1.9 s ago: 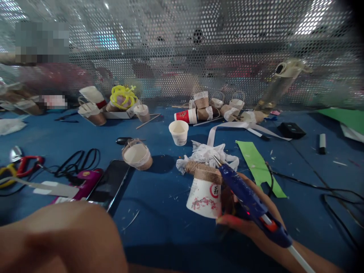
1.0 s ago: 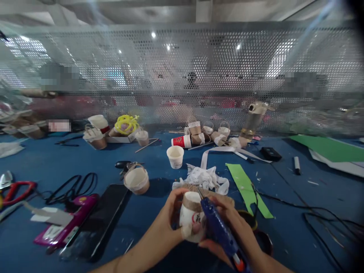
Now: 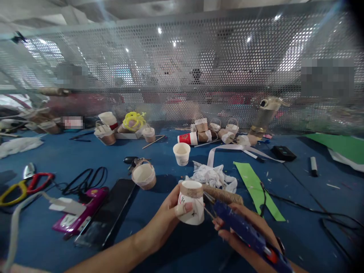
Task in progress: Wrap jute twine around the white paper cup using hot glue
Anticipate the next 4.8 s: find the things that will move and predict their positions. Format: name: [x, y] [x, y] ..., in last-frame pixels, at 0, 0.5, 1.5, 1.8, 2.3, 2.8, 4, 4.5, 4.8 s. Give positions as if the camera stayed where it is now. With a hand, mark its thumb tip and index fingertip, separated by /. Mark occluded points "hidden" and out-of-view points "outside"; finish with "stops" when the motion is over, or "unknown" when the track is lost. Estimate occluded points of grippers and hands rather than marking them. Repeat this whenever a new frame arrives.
white printed paper cup with twine band: [191, 202] [188, 212] [190, 225] [189, 222] [184, 223] [188, 206] [191, 203] stops
blue hot glue gun with orange trigger: [247, 234] [237, 194] [246, 156] [248, 146] [243, 184] [250, 196] [250, 232] [251, 234] [252, 236]
bunch of white ribbon: [212, 177] [212, 177] [220, 161] [221, 158] stops
spool of jute twine: [224, 197] [224, 197] [224, 197] [224, 197] [208, 191] [215, 198] [213, 171] stops
left hand: [192, 203]/[198, 187] [182, 217]/[198, 196] [182, 239]/[200, 201] [180, 234]/[200, 203] [172, 232]/[202, 211] [182, 204]/[196, 191] [188, 197]/[189, 180] stops
right hand: [221, 233]/[223, 229] [221, 202]/[223, 202] unknown

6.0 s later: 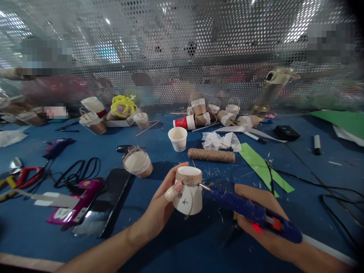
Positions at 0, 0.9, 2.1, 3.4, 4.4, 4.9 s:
white printed paper cup with twine band: [188, 190] [198, 193] [203, 202] [200, 203] [191, 193] [190, 189]
blue hot glue gun with orange trigger: [253, 212] [245, 189] [243, 181] [240, 186] [257, 206] [252, 214]
left hand: [180, 180]/[186, 165] [202, 200]/[194, 175] [201, 197]/[203, 178] [203, 206]/[202, 180] [186, 193]/[191, 167] [188, 192]/[185, 165]
right hand: [236, 211]/[251, 220] [217, 194]/[222, 195] [219, 190]/[223, 197] [217, 193]/[224, 198] [230, 203]/[241, 212] [232, 212]/[248, 221]

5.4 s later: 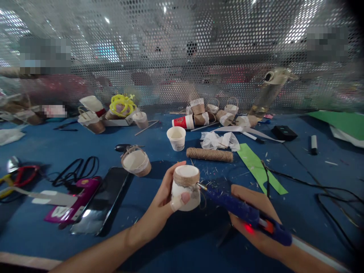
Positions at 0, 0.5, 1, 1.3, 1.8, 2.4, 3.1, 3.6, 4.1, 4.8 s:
white printed paper cup with twine band: [186, 188] [186, 189] [186, 189] [192, 192] [195, 194] [198, 200] [198, 203] [196, 199] [193, 198] [191, 199]
blue hot glue gun with orange trigger: [247, 213] [246, 213] [246, 199] [245, 191] [245, 193] [238, 184] [237, 185] [236, 185] [242, 189] [241, 196]
left hand: [185, 192]/[183, 165] [183, 192]/[182, 165] [182, 189]/[186, 166] [192, 193]/[193, 171] [201, 199]/[194, 174] [200, 204]/[198, 178] [202, 209]/[202, 179] [196, 200]/[196, 176] [186, 191]/[197, 174] [190, 199]/[198, 175]

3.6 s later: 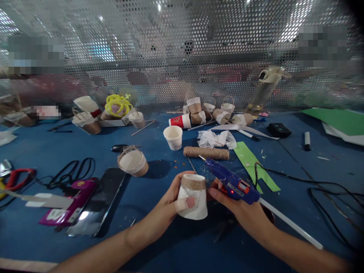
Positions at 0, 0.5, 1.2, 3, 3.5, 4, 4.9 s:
white printed paper cup with twine band: [193, 197] [191, 196] [188, 197] [183, 188] [183, 188] [183, 190] [184, 191]
blue hot glue gun with orange trigger: [232, 182] [237, 186] [237, 192] [244, 209] [244, 209] [245, 208] [246, 206]
left hand: [193, 198]/[194, 175] [183, 189]/[194, 173] [187, 197]/[195, 173] [183, 192]/[180, 166] [181, 191]/[180, 166] [182, 192]/[184, 169] [178, 190]/[184, 166]
right hand: [212, 189]/[218, 189] [212, 193]/[217, 198] [211, 199]/[221, 197] [224, 210]/[235, 218] [227, 207]/[237, 213] [233, 206]/[231, 204] [228, 207]/[228, 190]

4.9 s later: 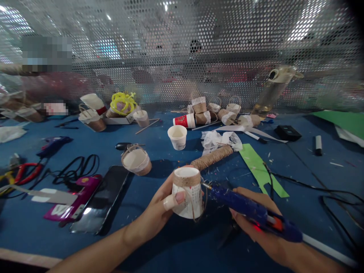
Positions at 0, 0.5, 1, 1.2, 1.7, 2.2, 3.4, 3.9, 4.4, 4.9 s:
white printed paper cup with twine band: [188, 193] [189, 191] [196, 192] [197, 193] [199, 196] [200, 200] [201, 201] [198, 200] [197, 199] [189, 192]
blue hot glue gun with orange trigger: [253, 212] [261, 213] [238, 206] [243, 204] [247, 189] [246, 189] [242, 186] [239, 187] [239, 188] [249, 199]
left hand: [181, 192]/[188, 167] [185, 190]/[190, 170] [205, 199]/[194, 174] [205, 200]/[195, 175] [205, 204]/[197, 177] [206, 206]/[199, 179] [200, 201]/[202, 181] [204, 205]/[198, 178] [206, 206]/[199, 177] [190, 193]/[195, 175]
right hand: [233, 212]/[233, 194] [230, 205]/[242, 217] [212, 212]/[218, 195] [218, 203]/[221, 199] [222, 193]/[227, 197] [221, 192]/[226, 194] [219, 191]/[222, 193] [222, 193]/[218, 193] [216, 193]/[220, 195] [222, 199]/[223, 199]

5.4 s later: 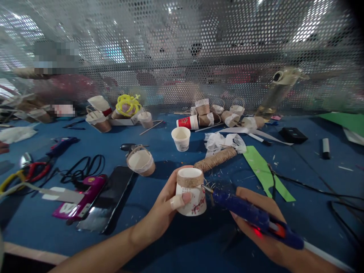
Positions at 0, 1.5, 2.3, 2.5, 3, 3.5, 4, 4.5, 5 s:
white printed paper cup with twine band: [191, 192] [190, 192] [201, 197] [200, 197] [202, 201] [203, 203] [204, 207] [202, 204] [199, 205]
blue hot glue gun with orange trigger: [255, 216] [255, 220] [251, 198] [251, 194] [248, 188] [246, 190] [242, 193] [243, 191] [242, 187]
left hand: [189, 193]/[191, 169] [184, 189]/[189, 166] [205, 200]/[201, 177] [204, 199]/[199, 176] [204, 202]/[203, 180] [204, 205]/[205, 182] [211, 219]/[209, 187] [206, 211]/[203, 182] [204, 216]/[203, 181]
right hand: [233, 211]/[248, 223] [237, 216]/[252, 227] [222, 199]/[228, 200] [222, 199]/[227, 199] [225, 193]/[230, 204] [223, 195]/[230, 201] [219, 200]/[230, 193] stops

